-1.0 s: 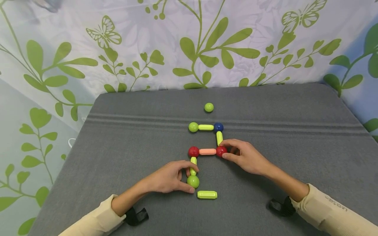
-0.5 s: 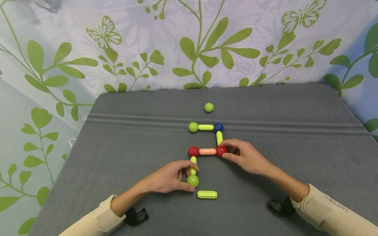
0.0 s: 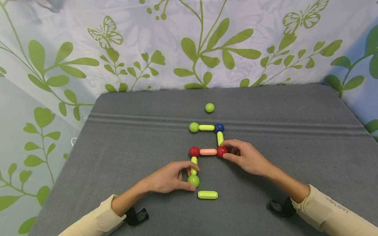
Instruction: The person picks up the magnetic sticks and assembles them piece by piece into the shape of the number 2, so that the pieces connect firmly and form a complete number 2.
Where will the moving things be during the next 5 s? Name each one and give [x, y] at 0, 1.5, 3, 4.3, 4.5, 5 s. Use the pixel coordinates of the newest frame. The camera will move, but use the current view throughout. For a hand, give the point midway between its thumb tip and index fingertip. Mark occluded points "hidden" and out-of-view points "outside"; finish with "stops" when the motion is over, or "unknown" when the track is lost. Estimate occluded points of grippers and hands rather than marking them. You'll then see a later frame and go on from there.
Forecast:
lime green magnetic stick: [208, 195] [208, 195] [208, 194] [208, 184] stops
right hand: [224, 152] [228, 153] [213, 196] [215, 184] stops

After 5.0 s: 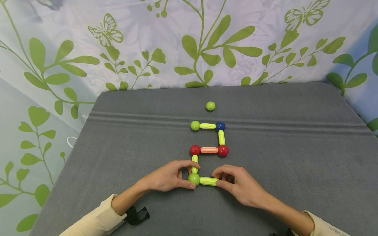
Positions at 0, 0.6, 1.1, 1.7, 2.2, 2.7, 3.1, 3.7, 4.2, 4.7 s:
right hand: [216, 182] [217, 181] [216, 181] [217, 155] [219, 127] [217, 113] [213, 106] stops

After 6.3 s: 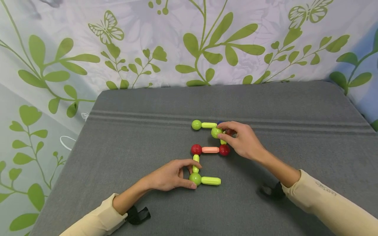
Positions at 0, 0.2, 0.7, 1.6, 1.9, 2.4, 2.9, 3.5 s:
lime green magnetic ball: [217, 132] [217, 136] [221, 149] [225, 170] [226, 175] [227, 182] stops
right hand: [220, 133] [221, 137] [225, 151] [229, 172] [229, 176] [230, 183] stops

